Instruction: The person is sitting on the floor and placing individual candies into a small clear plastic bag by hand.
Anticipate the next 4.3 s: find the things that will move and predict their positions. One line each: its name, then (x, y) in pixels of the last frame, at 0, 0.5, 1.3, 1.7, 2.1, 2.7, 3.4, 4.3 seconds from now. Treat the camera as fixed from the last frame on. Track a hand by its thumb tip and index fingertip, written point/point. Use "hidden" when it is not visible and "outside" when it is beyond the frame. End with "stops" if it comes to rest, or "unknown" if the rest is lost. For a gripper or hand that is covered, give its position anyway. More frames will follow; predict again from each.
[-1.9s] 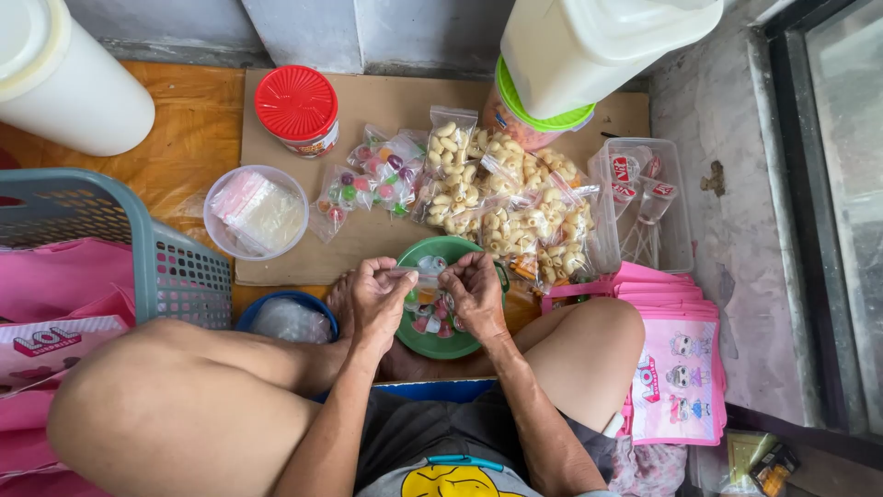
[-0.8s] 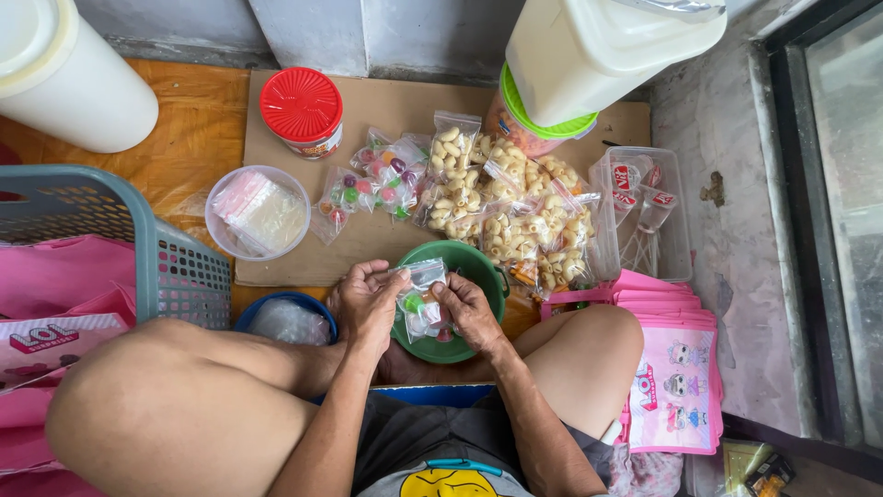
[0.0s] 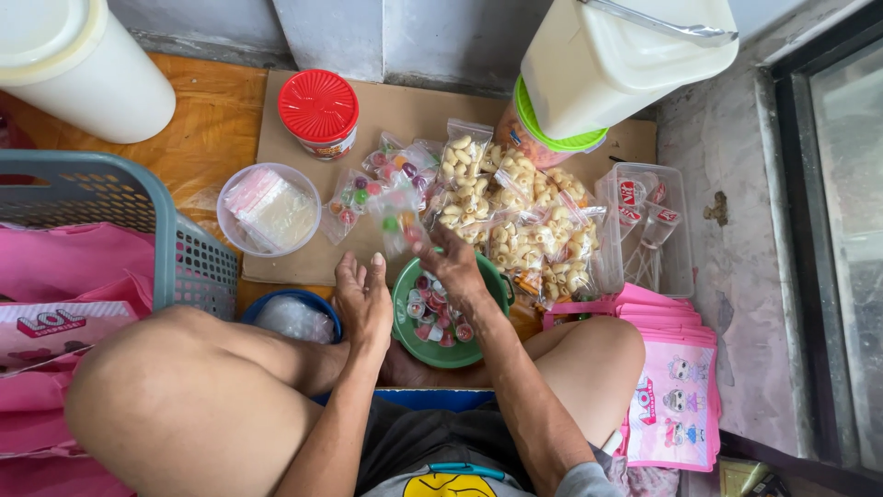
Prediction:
clear zip bag of candies: (399, 221) (359, 152) stops
clear zip bag: hidden hidden hidden hidden hidden (378, 278) (434, 291) (418, 285)
left hand: (377, 257)/(347, 252) (347, 264)/(341, 248) (262, 329)/(260, 326) (300, 340)/(289, 333) (267, 332)/(273, 328) (351, 279)/(336, 290) (460, 330)/(441, 304) (431, 265)/(445, 270)
right hand: (408, 241)/(436, 228) (544, 321)/(569, 320) (492, 339)/(495, 325) (492, 342)/(499, 324) (495, 343)/(500, 324) (497, 310)/(480, 302) (448, 311)/(454, 319) (443, 294)/(448, 277)

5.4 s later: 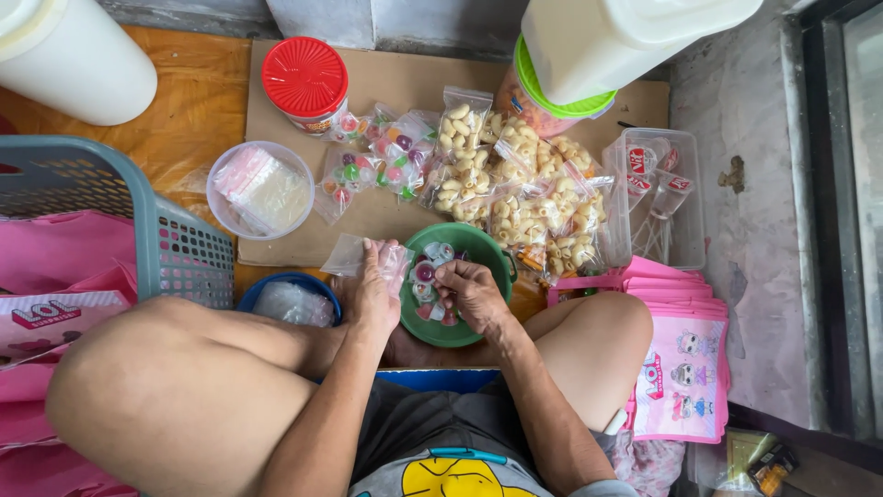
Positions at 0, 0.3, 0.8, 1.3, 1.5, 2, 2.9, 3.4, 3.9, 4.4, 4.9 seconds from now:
clear zip bag: (363, 261) (370, 260) (385, 256) (370, 251) (372, 253) (375, 254) (399, 243) (402, 255) (405, 255) (402, 259) (390, 257)
purple jelly candy: (425, 272) (419, 271) (413, 260) (390, 247) (391, 249) (395, 250) (420, 242) (404, 253) (396, 244) (389, 245) (377, 242)
white jelly candy: hidden hidden hidden hidden hidden (427, 276) (427, 262) hidden hidden hidden (383, 260)
left hand: (367, 239)/(383, 238) (374, 240)/(393, 240) (404, 239)/(406, 239) (378, 235)/(395, 242) (377, 236)/(396, 243) (382, 238)/(402, 246) (427, 246)/(436, 247) (417, 248)/(407, 233) (426, 255)/(422, 239) (414, 248)/(411, 237) (418, 257)/(403, 237)
right hand: (434, 273)/(435, 279) (429, 272)/(429, 277) (419, 274)/(421, 274) (437, 312)/(426, 284) (433, 304)/(444, 291) (435, 276)/(436, 273) (426, 270)/(429, 253) (427, 283)/(416, 270) (430, 281)/(417, 280) (431, 284)/(422, 296) (429, 306)/(426, 298)

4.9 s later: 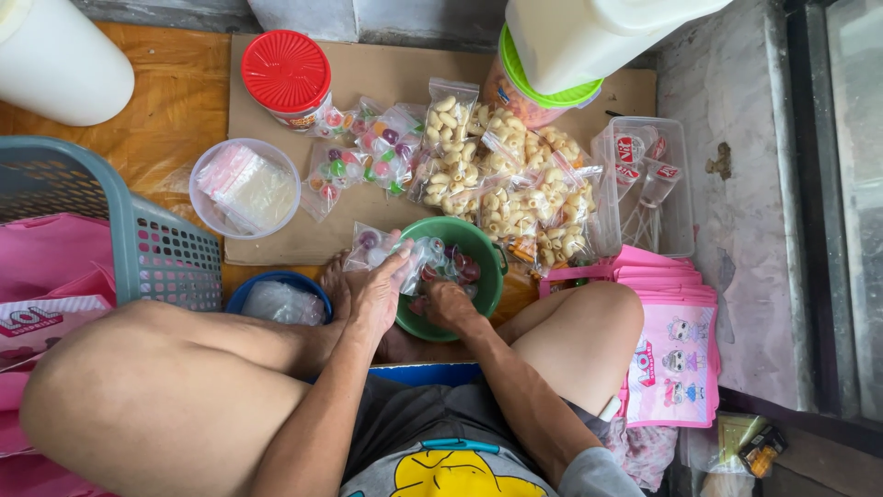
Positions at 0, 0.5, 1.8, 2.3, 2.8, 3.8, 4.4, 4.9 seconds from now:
left hand: (410, 253)/(395, 233) (413, 246)/(386, 239) (416, 252)/(389, 241) (403, 244)/(381, 238) (407, 244)/(386, 231) (416, 247)/(372, 241) (388, 231)/(378, 234) (362, 225)/(365, 221)
right hand: (423, 302)/(419, 294) (406, 313)/(402, 304) (407, 285)/(416, 276) (427, 259)/(426, 257) (419, 264)/(417, 264) (418, 273)/(424, 266) (440, 271)/(438, 262) (458, 258)/(455, 251)

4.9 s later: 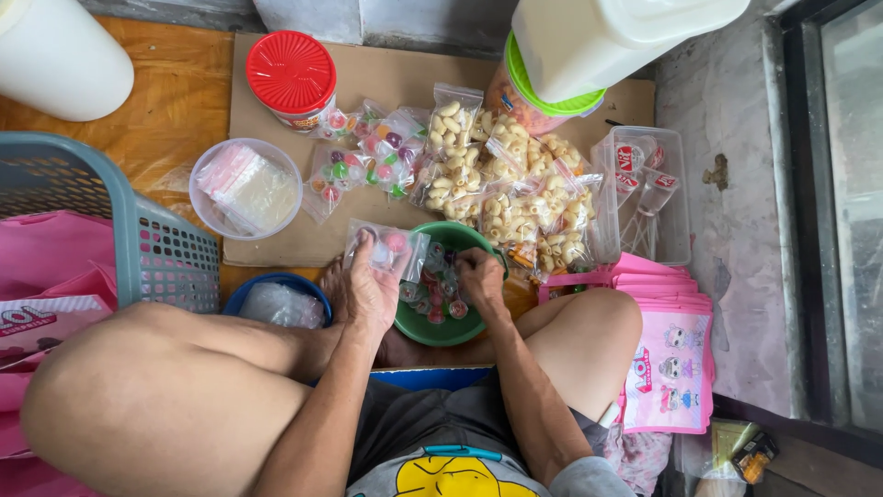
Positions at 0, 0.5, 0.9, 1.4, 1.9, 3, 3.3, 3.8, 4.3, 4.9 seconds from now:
clear zip bag: (385, 251) (381, 251) (381, 252) (382, 253) (383, 254) (399, 254) (406, 252) (438, 285) (427, 269) (428, 268)
purple jelly candy: (363, 239) (359, 237) (361, 239) (364, 239) (361, 239) (377, 237) (382, 240) (420, 297) (413, 288) hidden
white jelly candy: (379, 255) (373, 254) (374, 255) (375, 256) (374, 257) (398, 263) (412, 277) (438, 302) (431, 284) hidden
pink jelly candy: (395, 242) (389, 243) (389, 244) (390, 245) (388, 244) (405, 245) (410, 244) (432, 283) (415, 273) (420, 289)
left hand: (365, 229)/(367, 225) (352, 228)/(357, 227) (355, 228)/(360, 228) (354, 230)/(360, 227) (355, 227)/(358, 227) (395, 237)/(389, 233) (411, 244)/(382, 243) (452, 272)/(446, 263) (418, 246)/(417, 250) (440, 267)/(421, 242)
right hand: (457, 263)/(455, 256) (479, 254)/(474, 249) (433, 286)/(448, 279) (410, 300)/(423, 284) (447, 253)/(451, 257) (429, 270)/(415, 270) (451, 251)/(440, 260) (446, 263)/(455, 245) stops

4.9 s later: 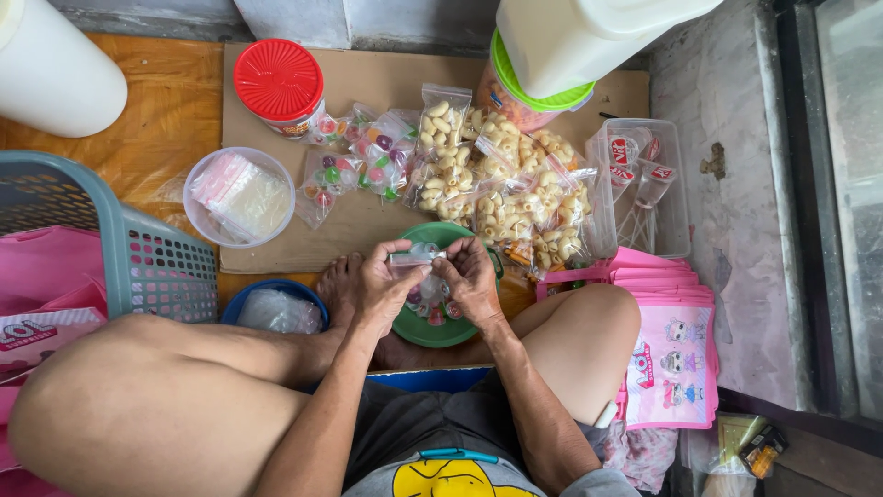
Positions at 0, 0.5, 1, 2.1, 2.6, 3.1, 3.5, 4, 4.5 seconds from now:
clear zip bag: (419, 271) (419, 271) (422, 270) (419, 269) (427, 276) (423, 275) (427, 271) (413, 272) (387, 210)
purple jelly candy: hidden hidden hidden hidden hidden hidden hidden (401, 298) (367, 237)
white jelly candy: hidden hidden hidden hidden hidden hidden hidden (420, 288) (391, 222)
pink jelly candy: (413, 291) (411, 288) (409, 285) (404, 279) (418, 286) (411, 283) (414, 281) (402, 282) (371, 215)
left hand: (431, 269)/(412, 245) (423, 265)/(412, 248) (417, 262)/(402, 242) (405, 256)/(388, 248) (427, 265)/(414, 258) (415, 262)/(399, 255) (412, 260)/(392, 257) (387, 248)/(373, 252) (339, 239)/(315, 243)
right hand: (438, 260)/(450, 252) (427, 265)/(441, 252) (436, 263)/(450, 250) (441, 262)/(455, 251) (432, 272)/(441, 254) (441, 269)/(450, 258) (446, 257)/(462, 251) (427, 264)/(422, 262) (382, 230)/(406, 204)

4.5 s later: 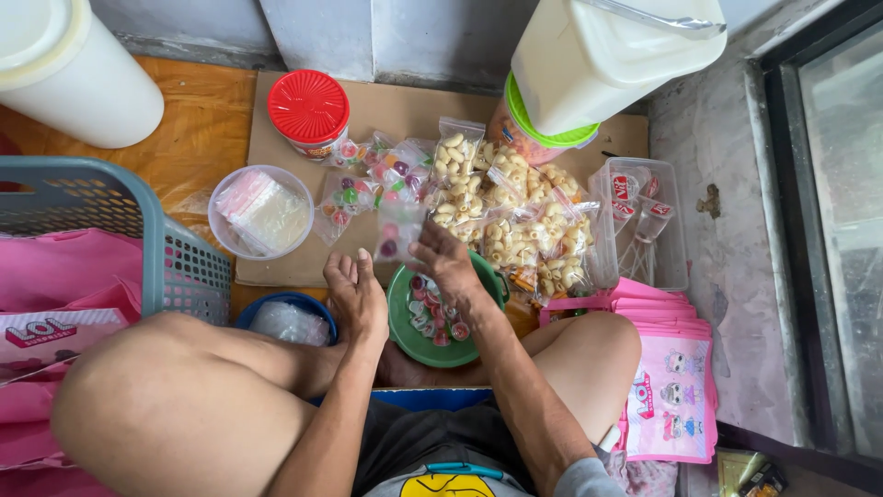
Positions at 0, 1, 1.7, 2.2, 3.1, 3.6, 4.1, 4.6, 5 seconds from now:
clear zip bag: (399, 229) (376, 174) stops
clear zip bag: hidden hidden hidden (252, 263) (474, 289) (424, 280) (421, 275) (369, 268) (370, 274)
green plastic bowl: (443, 306) (485, 275) (479, 284) (449, 305) stops
purple jelly candy: (389, 248) hidden hidden hidden (374, 188) stops
left hand: (360, 251)/(335, 254) (272, 318)/(259, 314) (269, 329)/(271, 328) (238, 271)/(240, 266) (480, 298)/(461, 278) (437, 294)/(434, 299) (429, 247)/(427, 280) (378, 241)/(381, 248) (382, 248)/(378, 262)
right hand: (401, 244)/(422, 222) (459, 304)/(460, 301) (445, 310)/(448, 307) (436, 279)/(431, 279) (475, 274)/(476, 286) (446, 301)/(460, 295) (440, 273)/(452, 269) (469, 307)/(473, 314) (461, 313)/(468, 311)

